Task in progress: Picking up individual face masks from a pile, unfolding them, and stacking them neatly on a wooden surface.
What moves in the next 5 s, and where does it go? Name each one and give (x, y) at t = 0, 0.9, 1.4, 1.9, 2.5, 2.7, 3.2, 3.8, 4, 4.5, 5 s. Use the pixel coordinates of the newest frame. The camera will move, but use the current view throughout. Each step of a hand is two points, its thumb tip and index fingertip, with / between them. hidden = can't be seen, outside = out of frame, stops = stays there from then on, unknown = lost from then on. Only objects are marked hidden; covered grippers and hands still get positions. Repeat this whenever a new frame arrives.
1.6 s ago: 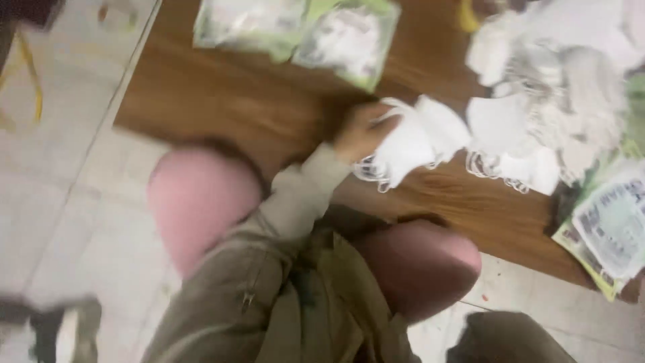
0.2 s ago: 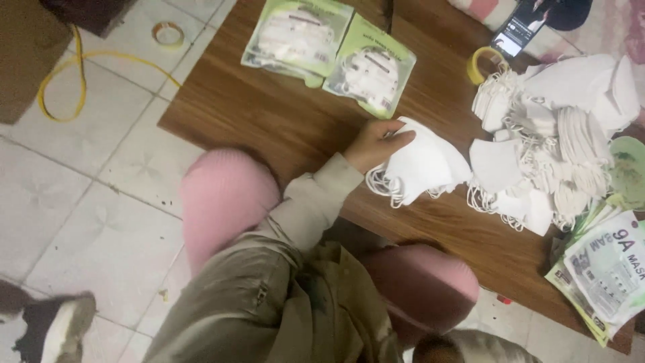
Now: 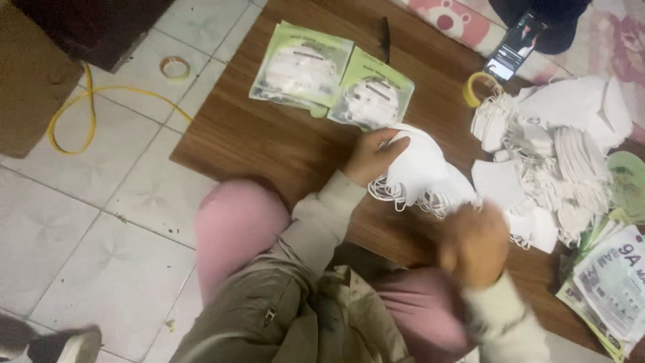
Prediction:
stack of white face masks: (413, 169) (418, 171) (412, 175) (413, 176) (399, 179) (403, 180) (409, 180) (400, 180) (398, 178) (396, 176) (395, 183)
white face mask: hidden (454, 173) (455, 178) (451, 170) (442, 180) (424, 175) (414, 177) hidden hidden hidden hidden
white face mask: hidden hidden hidden hidden hidden hidden hidden (439, 162) (437, 166) (465, 159) (399, 177)
left hand: (407, 139)/(406, 134) (413, 144)/(408, 143) (410, 148)/(406, 146) (412, 155)/(405, 151) (408, 155)/(405, 153) (403, 148)/(401, 148) (412, 152)/(405, 148) (403, 157)/(399, 151) (397, 153)/(396, 149) (391, 151)/(390, 145) (390, 150)/(390, 150)
right hand: (452, 226)/(451, 229) (446, 192)/(474, 169) (459, 177)/(487, 164) (465, 175)/(484, 160) (459, 168)/(462, 162) (444, 165)/(445, 163) (429, 165)/(429, 159) (445, 170)/(467, 154) (454, 170)/(465, 157) (483, 164)/(491, 158) (419, 171)/(419, 166)

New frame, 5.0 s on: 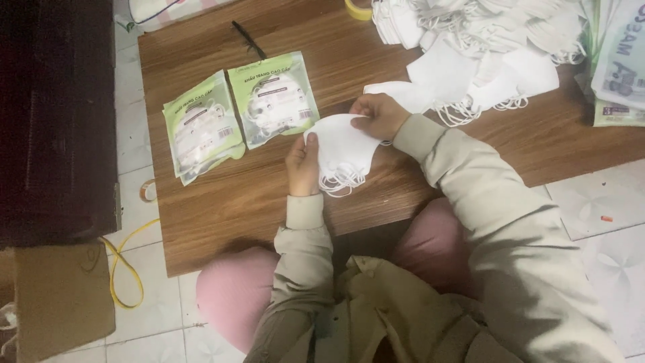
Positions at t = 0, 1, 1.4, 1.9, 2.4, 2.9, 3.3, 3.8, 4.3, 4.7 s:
stack of white face masks: (343, 153) (308, 148) (335, 146) (334, 149) (344, 156) (346, 153) (343, 155) (343, 157) (339, 151) (337, 155)
white face mask: hidden (385, 109) (385, 107) (387, 89) (346, 147) hidden hidden hidden hidden hidden
white face mask: hidden hidden hidden hidden hidden (385, 108) (385, 108) (384, 112) (388, 104) (350, 138)
left hand: (310, 135)/(315, 132) (335, 137)/(327, 109) (312, 140)/(306, 130) (310, 140)/(311, 131) (320, 138)/(320, 137) (314, 140)/(315, 139) (321, 141)/(320, 141) (323, 145)/(323, 144) (312, 140)/(311, 136) (308, 138)/(309, 133)
right hand: (354, 124)/(352, 119) (395, 109)/(402, 84) (398, 108)/(402, 83) (403, 72)/(403, 65) (350, 130)/(351, 124) (396, 110)/(400, 84) (403, 98)/(402, 81) (404, 98)/(406, 97) (403, 84)/(402, 79) (358, 117)/(354, 112)

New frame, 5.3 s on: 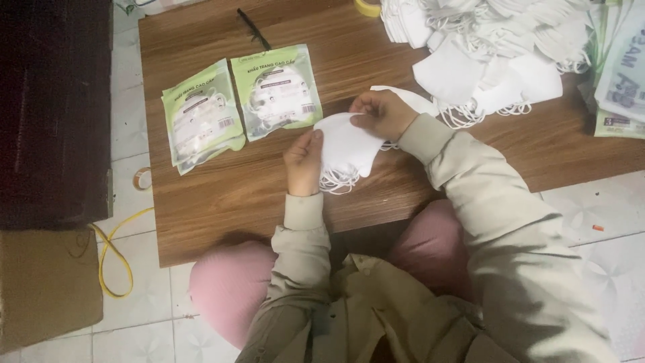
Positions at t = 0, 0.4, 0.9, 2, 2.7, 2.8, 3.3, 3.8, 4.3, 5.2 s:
stack of white face masks: (347, 151) (331, 140) (332, 143) (333, 143) (345, 156) (346, 156) (336, 142) (329, 143) (335, 145) (328, 149)
white face mask: hidden (386, 109) (386, 111) (394, 84) (355, 148) (355, 148) hidden hidden hidden hidden
white face mask: hidden hidden hidden hidden hidden hidden hidden (388, 113) (392, 110) (374, 131)
left hand: (316, 133)/(317, 128) (289, 129)/(291, 124) (294, 130)/(296, 127) (296, 133)/(298, 125) (319, 136)/(320, 131) (321, 137)/(322, 131) (302, 135)/(300, 126) (290, 131)/(290, 125) (298, 131)/(296, 125) (304, 132)/(302, 124)
right hand: (355, 119)/(353, 115) (394, 110)/(405, 90) (392, 112)/(403, 93) (397, 89)/(400, 62) (353, 133)/(351, 131) (351, 134)/(350, 132) (366, 104)/(364, 102) (404, 105)/(407, 96) (399, 103)/(401, 91) (367, 125)/(361, 107)

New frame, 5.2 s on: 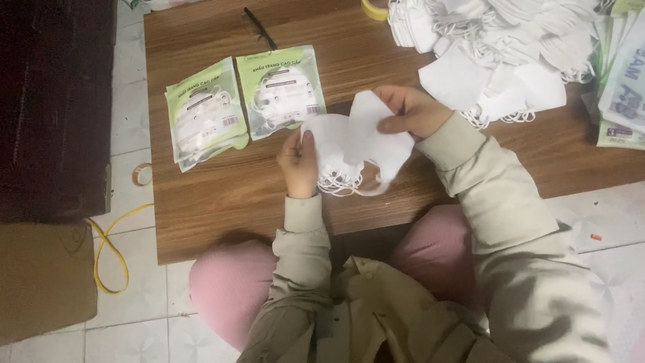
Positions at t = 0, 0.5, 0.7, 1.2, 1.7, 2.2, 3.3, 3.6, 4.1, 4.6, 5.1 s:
stack of white face masks: (331, 151) (344, 157) (345, 157) (345, 156) (325, 142) (333, 145) (335, 147) (330, 151) (349, 155) stops
white face mask: (378, 135) (349, 149) (349, 149) (348, 149) hidden hidden hidden hidden hidden hidden hidden
white face mask: hidden hidden hidden hidden (391, 117) (391, 116) (395, 93) (372, 125) (353, 147) stops
left hand: (307, 134)/(306, 126) (311, 135)/(313, 129) (312, 135)/(315, 129) (314, 135)/(318, 130) (286, 129)/(288, 123) (296, 130)/(297, 125) (301, 133)/(301, 126) (306, 131)/(307, 124) (324, 135)/(325, 129) (324, 138)/(324, 130) (334, 143)/(337, 131)
right hand: (371, 129)/(365, 110) (345, 152)/(348, 138) (345, 149)/(349, 137) (344, 146)/(349, 136) (391, 106)/(397, 96) (400, 113)/(407, 96) (402, 86)/(407, 71) (370, 105)/(374, 96) (351, 131)/(352, 126) (346, 132)/(348, 114) (354, 126)/(354, 118)

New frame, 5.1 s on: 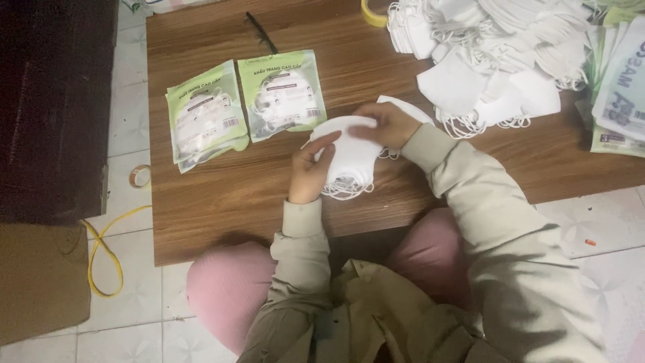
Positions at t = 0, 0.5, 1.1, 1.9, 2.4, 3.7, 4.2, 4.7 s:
stack of white face masks: (349, 157) (331, 141) (337, 146) (342, 157) (344, 158) (336, 159) (349, 161) (301, 140)
white face mask: hidden (390, 120) (397, 108) (344, 149) hidden hidden hidden hidden
white face mask: hidden hidden hidden (407, 107) (389, 117) (360, 141) (354, 152) hidden
left hand: (332, 146)/(336, 134) (310, 139)/(303, 124) (318, 140)/(314, 126) (319, 138)/(321, 137) (320, 141)/(322, 141) (308, 135)/(316, 130) (314, 139)/(324, 133) (269, 134)/(271, 124)
right hand: (352, 130)/(353, 121) (402, 119)/(406, 96) (415, 89)/(416, 76) (355, 125)/(354, 119) (401, 116)/(409, 95) (366, 111)/(364, 97) (354, 127)/(355, 119) (345, 123)/(342, 115)

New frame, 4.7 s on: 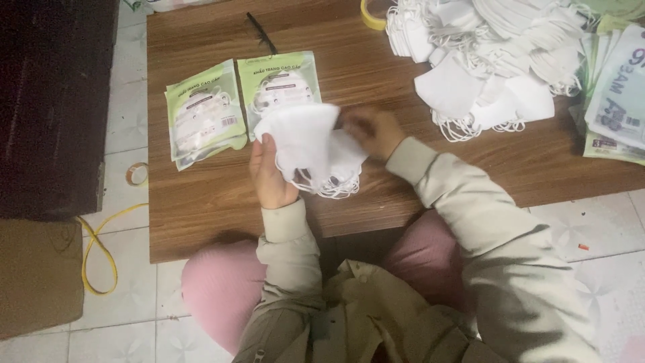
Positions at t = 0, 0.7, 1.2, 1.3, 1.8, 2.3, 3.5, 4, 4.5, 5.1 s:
stack of white face masks: (300, 141) (309, 143) (324, 147) (324, 147) (324, 147) (317, 144) (334, 149) (335, 150) (323, 146) (343, 160)
bundle of white face masks: (345, 166) (376, 133) (393, 137) stops
white face mask: hidden hidden hidden hidden (390, 118) (368, 125) hidden hidden hidden hidden
white face mask: hidden hidden hidden hidden hidden hidden (388, 117) (389, 118) (382, 111) (348, 154)
left hand: (269, 135)/(272, 125) (279, 135)/(281, 127) (290, 136)/(290, 130) (291, 136)/(292, 129) (291, 137)/(292, 130) (298, 136)/(300, 129) (302, 133)/(305, 127) (302, 134)/(305, 130) (298, 135)/(300, 130) (312, 136)/(319, 132)
right hand: (344, 125)/(341, 117) (374, 147)/(363, 134) (406, 100)/(401, 89) (395, 113)/(401, 94) (398, 117)/(405, 91) (379, 103)/(378, 98) (390, 119)/(403, 99) (390, 120)/(405, 99) (387, 97)/(392, 93) (349, 140)/(349, 135)

